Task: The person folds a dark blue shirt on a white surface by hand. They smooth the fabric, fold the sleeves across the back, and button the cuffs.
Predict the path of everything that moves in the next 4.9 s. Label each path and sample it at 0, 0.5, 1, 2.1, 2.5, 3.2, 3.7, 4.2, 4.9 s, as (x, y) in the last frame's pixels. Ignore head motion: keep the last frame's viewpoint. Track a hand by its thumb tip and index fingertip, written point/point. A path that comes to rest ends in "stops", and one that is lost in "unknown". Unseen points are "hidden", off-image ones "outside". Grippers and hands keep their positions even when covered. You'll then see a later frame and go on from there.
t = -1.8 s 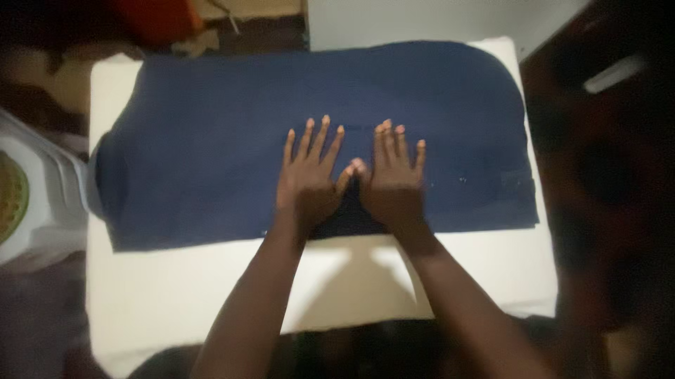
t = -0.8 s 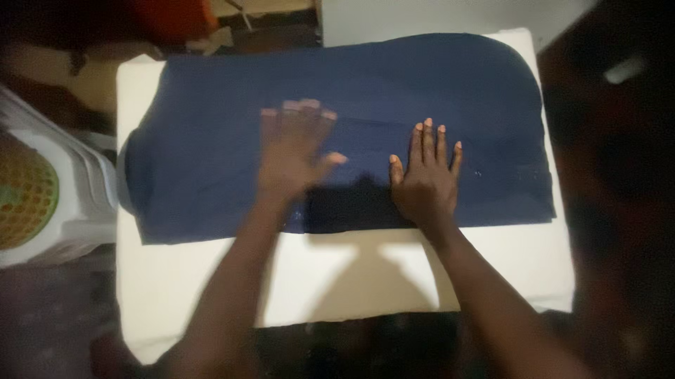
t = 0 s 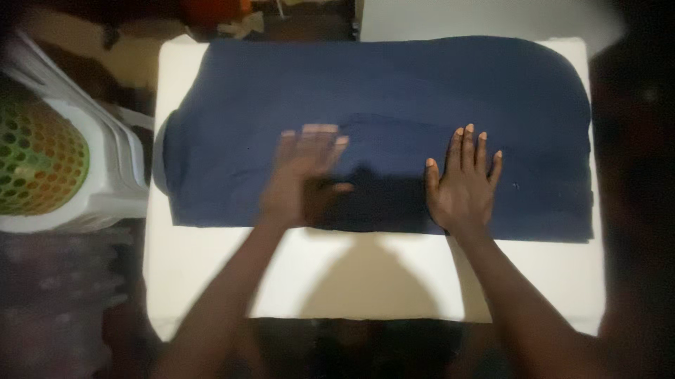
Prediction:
left hand: (349, 188)/(339, 136) (355, 165)/(336, 122) (289, 166)/(275, 129) (377, 155)/(358, 115) (379, 159)/(360, 118) (384, 151)/(366, 114) (375, 143)/(364, 109) (377, 138)/(369, 101) (229, 30)/(208, 4)
right hand: (431, 161)/(462, 132) (430, 158)/(461, 130) (428, 157)/(460, 130) (387, 148)/(412, 111) (549, 91)/(591, 61) (481, 54)/(502, 32) (391, 147)/(378, 98) (366, 132)/(393, 94) (373, 134)/(400, 105)

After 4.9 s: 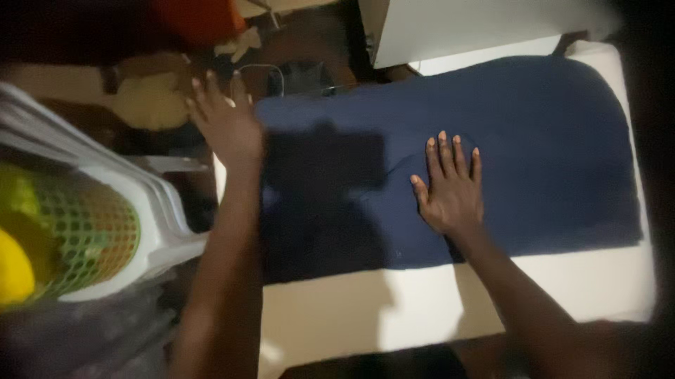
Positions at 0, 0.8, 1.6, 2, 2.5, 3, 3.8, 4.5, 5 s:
dark blue shirt: (435, 171) (429, 191) (424, 191) (426, 193) (427, 191) (417, 186) (412, 173) stops
left hand: (250, 95)/(225, 73) (272, 277)/(279, 288) (287, 284)/(281, 279) (287, 302)/(279, 299) (326, 245)/(322, 245) (278, 107)/(249, 111) (387, 160)/(374, 139) (398, 164)/(380, 121) (403, 156)/(384, 115)
right hand: (415, 177)/(435, 141) (555, 262)/(553, 271) (540, 233)/(546, 220) (545, 249)/(550, 252) (582, 201)/(608, 201) (512, 83)/(511, 69) (447, 150)/(451, 114) (423, 147)/(426, 109) (410, 171)/(421, 123)

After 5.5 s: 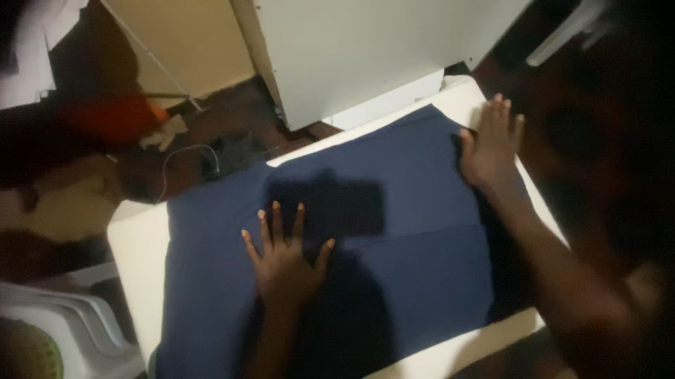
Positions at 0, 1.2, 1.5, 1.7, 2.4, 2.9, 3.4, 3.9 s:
left hand: (333, 243)/(299, 208) (328, 244)/(297, 207) (325, 234)/(290, 197) (323, 235)/(292, 199) (145, 225)/(102, 217) (154, 238)/(134, 241) (254, 255)/(216, 221) (131, 280)/(104, 264)
right hand: (458, 133)/(483, 107) (397, 221)/(397, 180) (459, 121)/(491, 90) (329, 211)/(333, 165) (302, 228)/(311, 183) (302, 229)/(311, 184) (304, 235)/(309, 190) (301, 234)/(307, 187)

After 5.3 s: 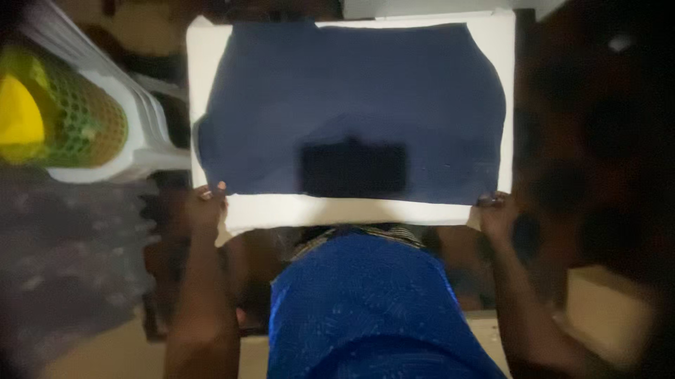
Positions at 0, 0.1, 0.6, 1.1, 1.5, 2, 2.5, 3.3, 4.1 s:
dark blue shirt: (353, 114) (349, 118) (351, 113) (377, 104) (372, 108) (379, 104) (379, 104) (391, 104) (379, 130)
left hand: (221, 187)/(215, 193) (217, 193)/(211, 200) (247, 180)/(254, 197) (264, 175)/(263, 185) (251, 171)/(244, 182) (328, 172)/(346, 149) (319, 167)/(310, 136) (282, 5)/(265, 14) (271, 87)/(261, 99)
right hand: (485, 197)/(495, 194) (478, 204)/(493, 200) (485, 201)/(503, 196) (448, 177)/(461, 164) (450, 172)/(458, 167) (391, 178)/(403, 149) (393, 182)/(403, 152) (480, 12)/(482, 4) (483, 119)/(475, 103)

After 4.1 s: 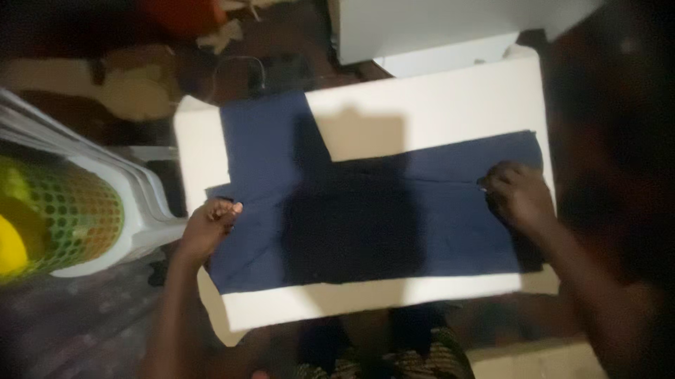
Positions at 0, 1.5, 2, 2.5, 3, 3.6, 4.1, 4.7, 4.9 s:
dark blue shirt: (378, 214) (388, 199) (395, 197) (388, 202) (390, 198) (388, 191) (384, 216) (379, 224) (382, 228)
left hand: (242, 206)/(233, 217) (279, 224)/(276, 243) (307, 223)/(300, 236) (312, 262)/(306, 263) (317, 237)/(297, 231) (318, 244)/(311, 243) (316, 246)/(317, 226) (334, 262)/(334, 238) (341, 268)/(333, 235)
right hand: (500, 199)/(487, 181) (313, 188)/(319, 187) (362, 256)/(365, 252) (339, 221)/(356, 209) (366, 258)/(373, 236) (358, 247)/(368, 236) (367, 246)/(369, 227) (380, 251)/(393, 245) (367, 258)/(368, 251)

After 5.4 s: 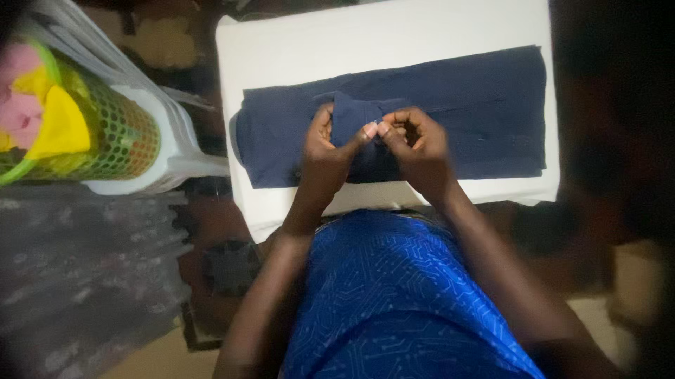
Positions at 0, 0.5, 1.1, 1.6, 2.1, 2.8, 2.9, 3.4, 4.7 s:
left hand: (371, 127)/(361, 111) (368, 122)/(363, 117) (365, 119)/(359, 112) (367, 119)/(358, 109) (371, 119)/(362, 110) (369, 121)/(361, 113) (369, 121)/(361, 108) (341, 116)/(357, 106) (357, 104)/(351, 130)
right hand: (385, 126)/(384, 127) (384, 124)/(382, 128) (384, 122)/(382, 127) (388, 121)/(389, 123) (387, 124)/(386, 125) (384, 122)/(386, 126) (387, 121)/(393, 121) (392, 109)/(394, 113) (390, 106)/(392, 106)

